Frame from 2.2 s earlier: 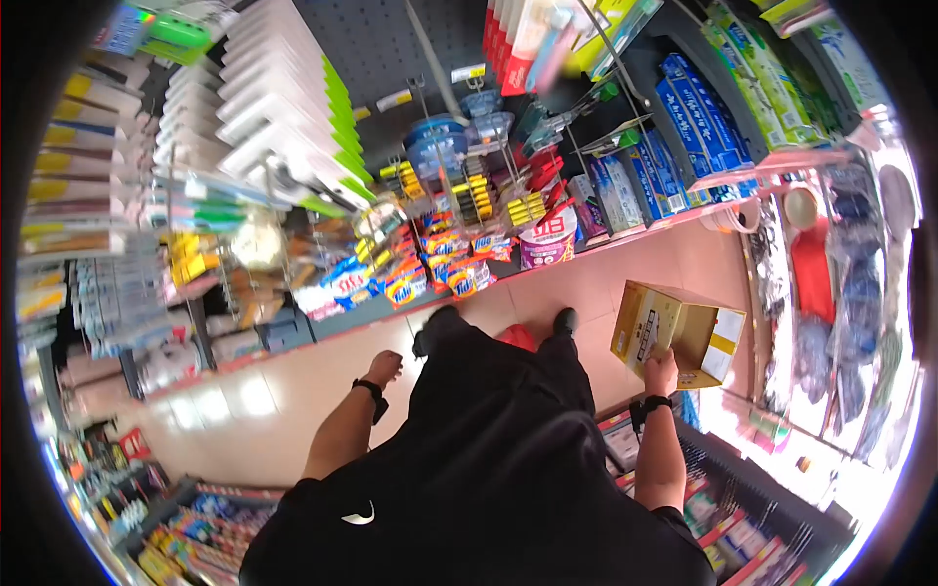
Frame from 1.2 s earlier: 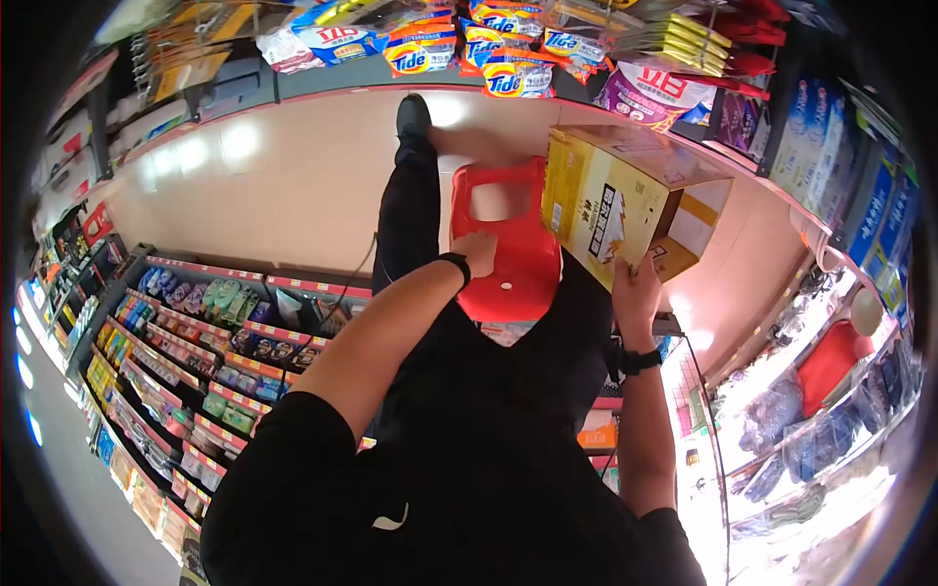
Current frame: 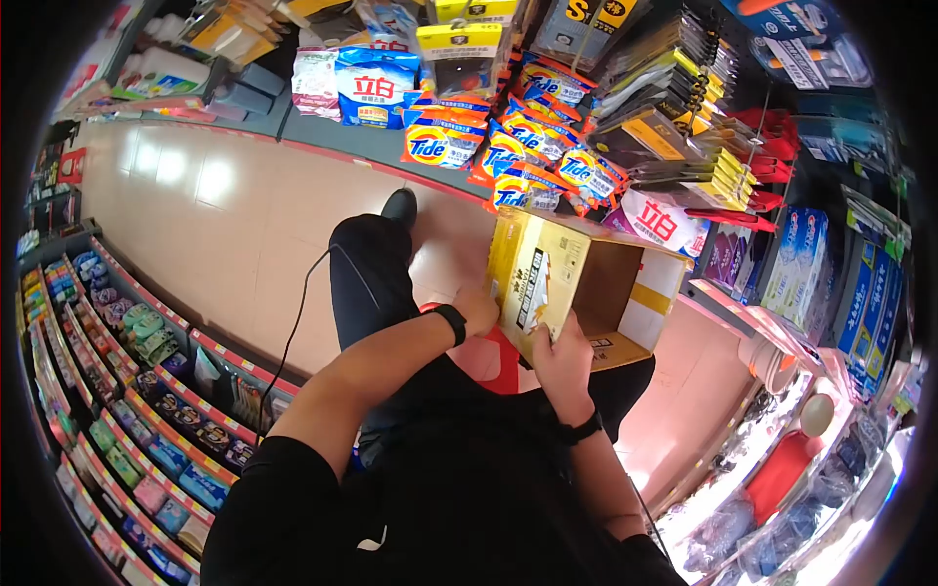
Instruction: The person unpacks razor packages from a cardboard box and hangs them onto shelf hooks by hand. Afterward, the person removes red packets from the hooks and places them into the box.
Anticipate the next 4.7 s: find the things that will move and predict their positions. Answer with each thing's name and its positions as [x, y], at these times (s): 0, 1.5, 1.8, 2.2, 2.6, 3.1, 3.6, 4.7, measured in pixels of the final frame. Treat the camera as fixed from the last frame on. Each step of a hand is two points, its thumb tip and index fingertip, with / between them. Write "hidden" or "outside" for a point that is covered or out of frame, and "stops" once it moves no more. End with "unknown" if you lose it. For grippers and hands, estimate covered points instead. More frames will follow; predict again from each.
open yellow cardboard box: [586, 290] [537, 283] [529, 281] stops
red packet with gold print: hidden hidden hidden hidden [739, 224] [734, 214] [715, 260] [564, 354]
left hand: [478, 324]/[478, 321] [418, 355]/[421, 345] [433, 353]/[436, 342] [518, 375]/[525, 360] [704, 297]/[706, 277] [746, 238]/[747, 213] [747, 263]/[742, 245] [562, 439]/[575, 419]
right hand: [547, 326]/[555, 304] [475, 287]/[496, 272] [483, 294]/[494, 278] [580, 291]/[573, 283] [707, 271]/[703, 260] [739, 226]/[755, 216] [748, 282]/[755, 275] [618, 440]/[618, 414]

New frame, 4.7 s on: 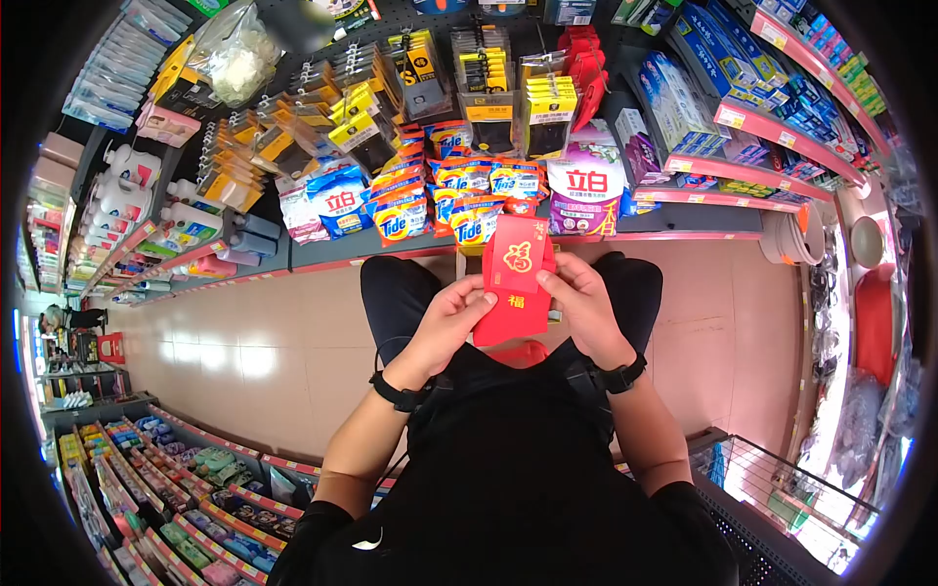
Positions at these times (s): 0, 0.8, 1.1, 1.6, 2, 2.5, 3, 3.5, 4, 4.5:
red packet with gold print: [514, 280] [484, 277] [515, 279] [523, 287] [530, 306] [529, 283] stops
red packet with gold print: [592, 100] [592, 100] [592, 100] [592, 100] [592, 100] [592, 100] [592, 100] [589, 102] [583, 109] [580, 116]
left hand: [494, 296]/[504, 284] [487, 280]/[506, 269] [499, 274]/[509, 273] [508, 283]/[515, 280] [521, 303]/[526, 297] [522, 281]/[517, 274] [581, 141]/[582, 135] [599, 117]/[601, 96] [599, 116]/[601, 96] [589, 116]/[593, 97]
right hand: [543, 274]/[536, 261] [505, 312]/[516, 276] [544, 274]/[537, 265] [543, 273]/[536, 270] [542, 291]/[539, 289] [562, 275]/[559, 278] [604, 124]/[601, 119] [603, 107]/[613, 88] [608, 112]/[619, 97] [605, 113]/[612, 105]

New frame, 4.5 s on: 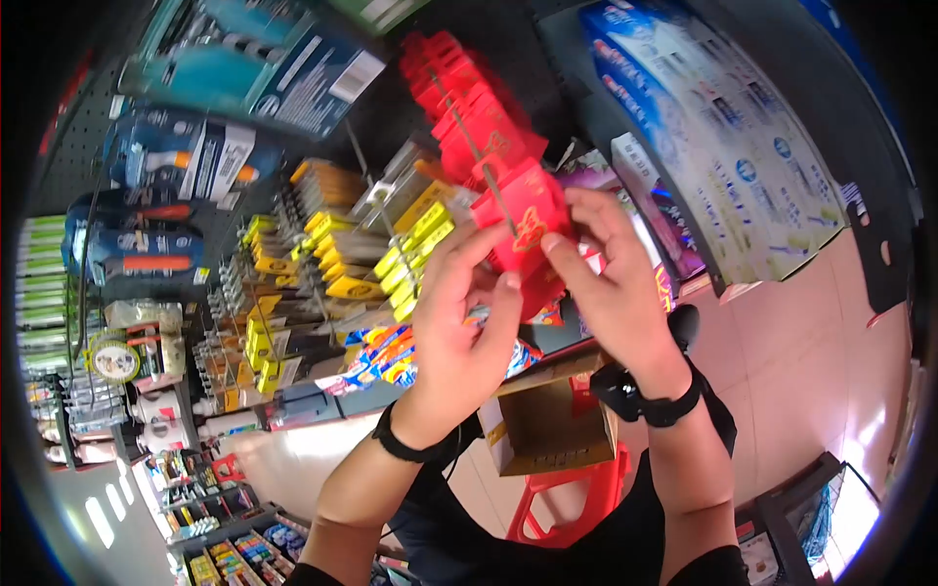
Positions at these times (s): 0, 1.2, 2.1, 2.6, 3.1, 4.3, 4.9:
red packet with gold print: [525, 234] [676, 245] [551, 424] [585, 395] stops
left hand: [509, 291]/[500, 239] [511, 345]/[503, 293] [506, 439]/[510, 429] [521, 440]/[521, 431] [452, 340]/[453, 313] [426, 91]/[405, 63] [437, 76]/[449, 58]
right hand: [548, 250]/[562, 206] [585, 286]/[588, 242] [517, 434]/[521, 414] [552, 379]/[566, 371] [552, 223]/[553, 218] [538, 214]/[549, 145] [531, 220]/[544, 141]

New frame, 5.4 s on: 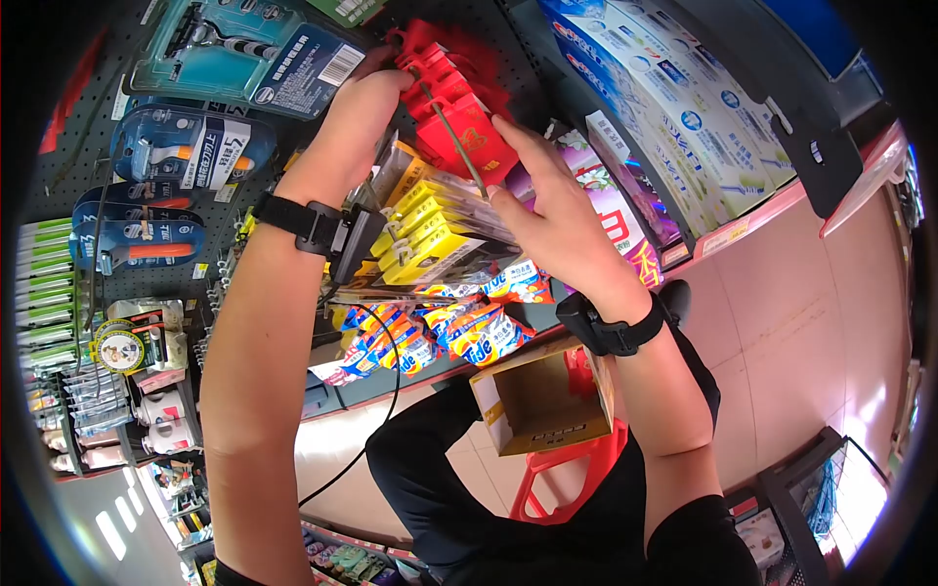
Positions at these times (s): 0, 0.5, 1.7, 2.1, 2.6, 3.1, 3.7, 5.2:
red packet with gold print: [472, 144] [480, 149] [506, 207] [503, 206] [502, 204] [506, 209] [510, 230] [466, 555]
bunch of red packets: [451, 88] [458, 98] [479, 157] [482, 151] [483, 152] [486, 153] [495, 160] [495, 160]
left hand: [408, 73]/[404, 47] [420, 83]/[426, 56] [442, 141]/[437, 116] [421, 168]/[411, 127] [423, 204]/[417, 175] [462, 223]/[456, 192] [468, 230]/[458, 206] outside/[433, 584]
right hand: [497, 188]/[503, 119] [498, 189]/[506, 116] [512, 207]/[530, 167] [520, 213]/[537, 178] [526, 208]/[540, 175] [535, 209]/[547, 183] [539, 236]/[552, 208] [462, 563]/[447, 533]

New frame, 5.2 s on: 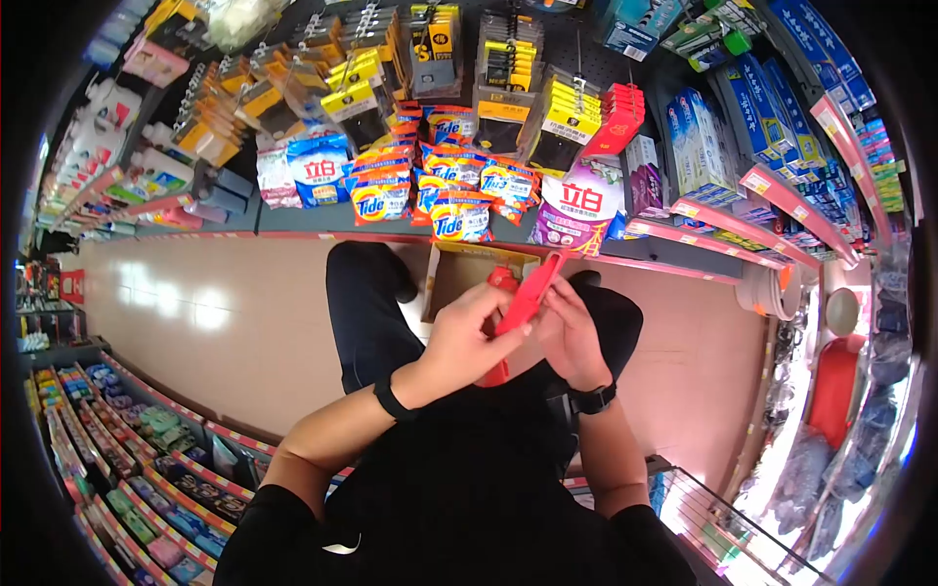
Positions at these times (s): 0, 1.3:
red packet with gold print: [528, 300] [540, 329]
left hand: [526, 331]/[514, 309] [546, 381]/[544, 352]
right hand: [552, 286]/[533, 265] [548, 312]/[508, 305]

